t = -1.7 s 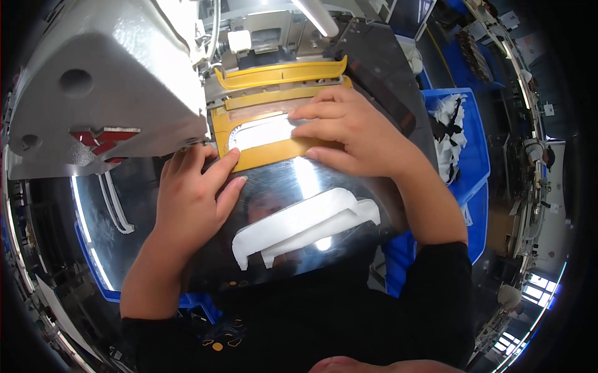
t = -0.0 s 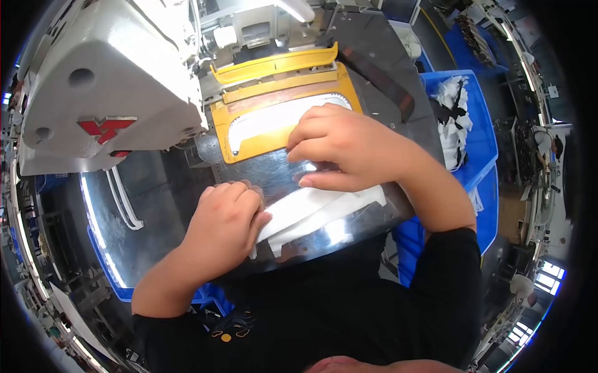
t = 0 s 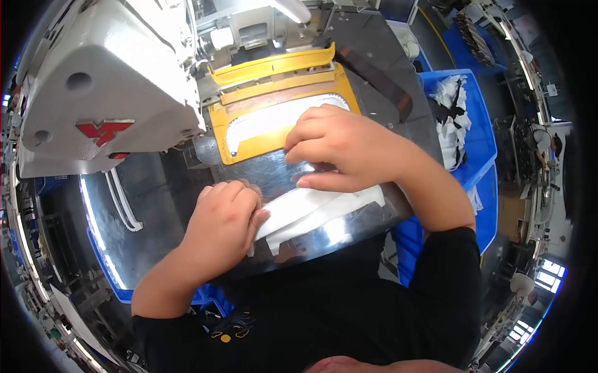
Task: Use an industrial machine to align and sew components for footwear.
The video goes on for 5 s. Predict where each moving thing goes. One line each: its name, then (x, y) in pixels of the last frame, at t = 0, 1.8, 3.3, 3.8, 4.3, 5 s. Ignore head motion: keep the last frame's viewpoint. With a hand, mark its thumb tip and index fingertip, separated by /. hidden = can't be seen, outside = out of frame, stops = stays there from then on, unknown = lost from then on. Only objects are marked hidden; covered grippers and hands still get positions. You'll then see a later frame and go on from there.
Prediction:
white curved fabric piece: (299, 203) (284, 118) stops
left hand: (267, 218)/(254, 215) (227, 167)/(231, 144) (223, 177)/(231, 155) stops
right hand: (305, 184)/(299, 162) (327, 102)/(333, 104) (331, 105)/(347, 110) (342, 111)/(364, 105) (350, 121)/(366, 106) (357, 127)/(348, 118)

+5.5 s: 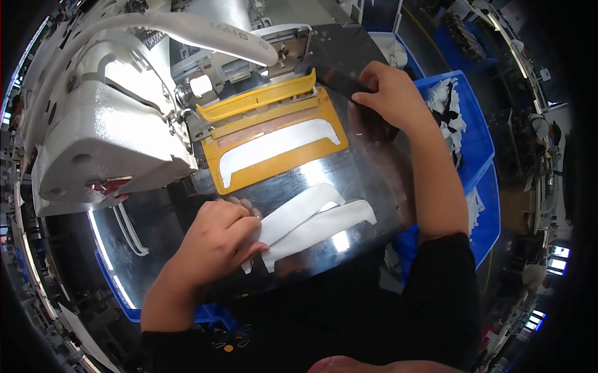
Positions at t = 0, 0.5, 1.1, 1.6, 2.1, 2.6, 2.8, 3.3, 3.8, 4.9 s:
black curved fabric piece: (360, 91) (362, 102) (370, 84) (284, 172) (271, 145) (269, 148) (268, 150) (272, 148) stops
white curved fabric piece: (293, 212) (300, 219) (293, 224) stops
left hand: (263, 248)/(258, 227) (265, 246)/(275, 227) (257, 227)/(254, 205) (242, 210)/(235, 193) (234, 200)/(223, 183) (240, 204)/(232, 177) (237, 204)/(232, 179) (232, 201)/(232, 180) (233, 207)/(230, 182) (222, 210)/(219, 187)
right hand: (357, 97)/(367, 81) (354, 99)/(361, 81) (369, 71)/(375, 71) (291, 152)/(286, 147) (270, 142)/(276, 137) (272, 142)/(276, 135) (267, 142)/(282, 135) (278, 140)/(300, 129) (307, 128)/(328, 124) (354, 151)/(334, 139)

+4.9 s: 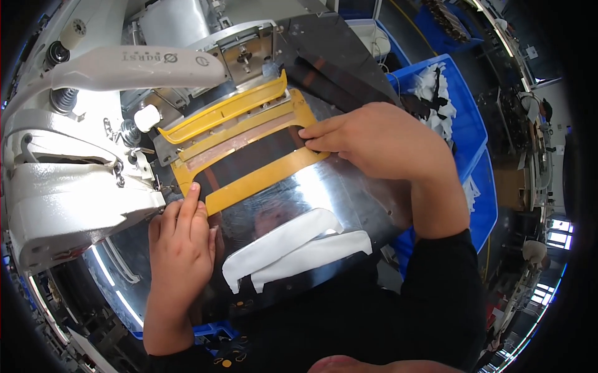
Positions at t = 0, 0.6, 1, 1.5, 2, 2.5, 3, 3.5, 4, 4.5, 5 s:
black curved fabric piece: (250, 159) (245, 160) (251, 158) (255, 159) (255, 159) (255, 162) (215, 181) (208, 187) (208, 189) (216, 184) (235, 168)
yellow hinged sewing template: (248, 154) (248, 154) (248, 154) (248, 154) (254, 155) (253, 154) (212, 172) (205, 179) (205, 181) (215, 175) (236, 160)
left hand: (205, 231)/(198, 207) (208, 231)/(203, 206) (218, 238)/(213, 213) (223, 243)/(215, 225) (218, 231)/(207, 212) (223, 232)/(212, 212) (237, 237)/(214, 201) (241, 246)/(210, 201) (238, 248)/(209, 204) (250, 246)/(223, 199) (262, 253)/(243, 204)
right hand: (337, 155)/(314, 144) (325, 158)/(304, 149) (336, 153)/(314, 143) (309, 115)/(306, 101) (332, 110)/(319, 111) (317, 148)/(301, 148) (298, 178)/(271, 174) (296, 189)/(260, 181) (294, 196)/(258, 185) (276, 206)/(246, 193) (280, 198)/(253, 179)

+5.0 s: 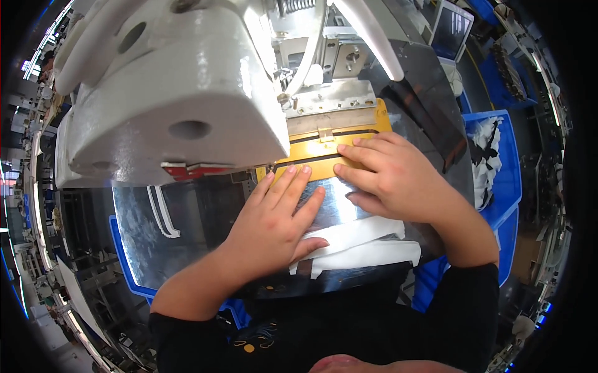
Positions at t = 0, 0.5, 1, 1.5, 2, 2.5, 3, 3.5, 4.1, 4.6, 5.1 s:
black curved fabric piece: (322, 156) (324, 128) (323, 127) (321, 132) (311, 141) (283, 144) hidden hidden hidden hidden hidden
yellow hinged sewing template: (324, 148) (325, 120) (324, 120) (323, 125) (313, 133) (283, 137) (266, 144) (234, 164) (185, 174) (183, 175) (219, 170)
left hand: (322, 242)/(322, 190) (317, 235)/(313, 187) (311, 224)/(298, 175) (306, 220)/(287, 172) (285, 214)/(266, 163) (275, 209)/(260, 160) (275, 210)/(258, 159) (278, 212)/(257, 161) (276, 212)/(248, 150) (277, 210)/(251, 154) (283, 215)/(257, 158)
right hand: (357, 195)/(341, 170) (356, 167)/(342, 142) (358, 168)/(338, 140) (357, 169)/(337, 144) (350, 171)/(336, 154) (346, 170)/(333, 152) (344, 179)/(324, 159) (346, 181)/(328, 160) (346, 182)/(327, 161) (348, 182)/(327, 160) (353, 181)/(330, 160)

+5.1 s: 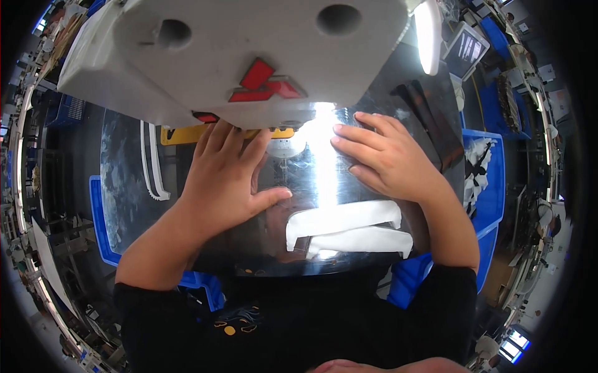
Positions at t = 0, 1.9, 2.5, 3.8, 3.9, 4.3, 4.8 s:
black curved fabric piece: hidden (285, 142) (285, 142) (345, 140) (347, 157) (326, 197) (319, 198)
yellow hinged sewing template: (224, 133) (285, 133) (348, 134) stops
left hand: (282, 191)/(266, 127) (280, 204)/(281, 168) (280, 197)/(276, 163) (288, 199)/(277, 162) (291, 198)/(271, 163) (274, 205)/(264, 211) (260, 211)/(252, 215)
right hand: (356, 167)/(338, 142) (368, 146)/(369, 137) (378, 145)/(381, 138) (382, 156)/(383, 144) (388, 166)/(391, 154) (368, 191)/(366, 169) (374, 180)/(373, 157)

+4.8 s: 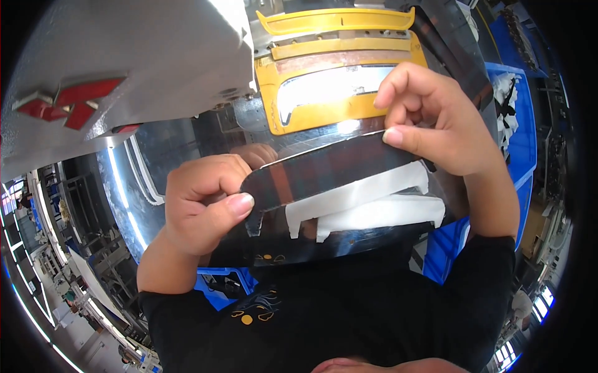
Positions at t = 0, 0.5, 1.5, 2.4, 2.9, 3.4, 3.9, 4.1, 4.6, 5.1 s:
black curved fabric piece: (322, 168) (320, 167) (316, 148) (105, 223) hidden hidden hidden hidden hidden hidden
pair of thin white strips: (140, 171) (140, 171) (140, 171) (140, 171) (140, 171) (145, 176) (297, 270) (375, 158) (366, 97) (371, 100)
left hand: (246, 202)/(239, 207) (237, 200)/(232, 207) (212, 189)/(220, 195) (110, 267)/(115, 266) (145, 188)/(143, 191) (160, 211)/(156, 211) (244, 241)/(231, 246) (274, 184)/(255, 186) (293, 141)/(291, 125) (309, 174)/(312, 138)
right hand: (384, 138)/(378, 108) (390, 133)/(382, 104) (402, 111)/(391, 83) (402, 78)/(399, 64) (395, 86)/(390, 70) (382, 94)/(376, 83) (410, 147)/(350, 127) (414, 185)/(356, 132) (408, 99)/(401, 91) (405, 70)/(415, 86)

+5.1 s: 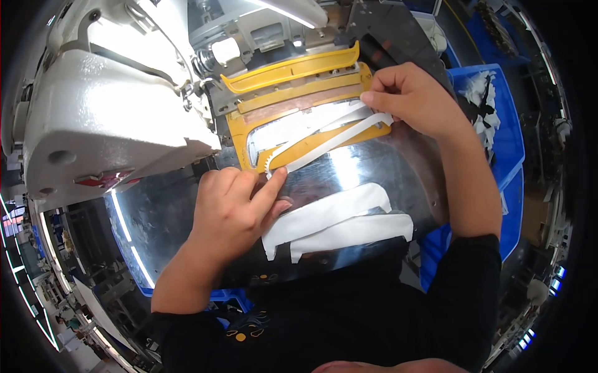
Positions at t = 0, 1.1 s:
pair of thin white strips: (323, 137) (313, 111)
right hand: (361, 100)/(374, 112) (361, 83)/(371, 85)

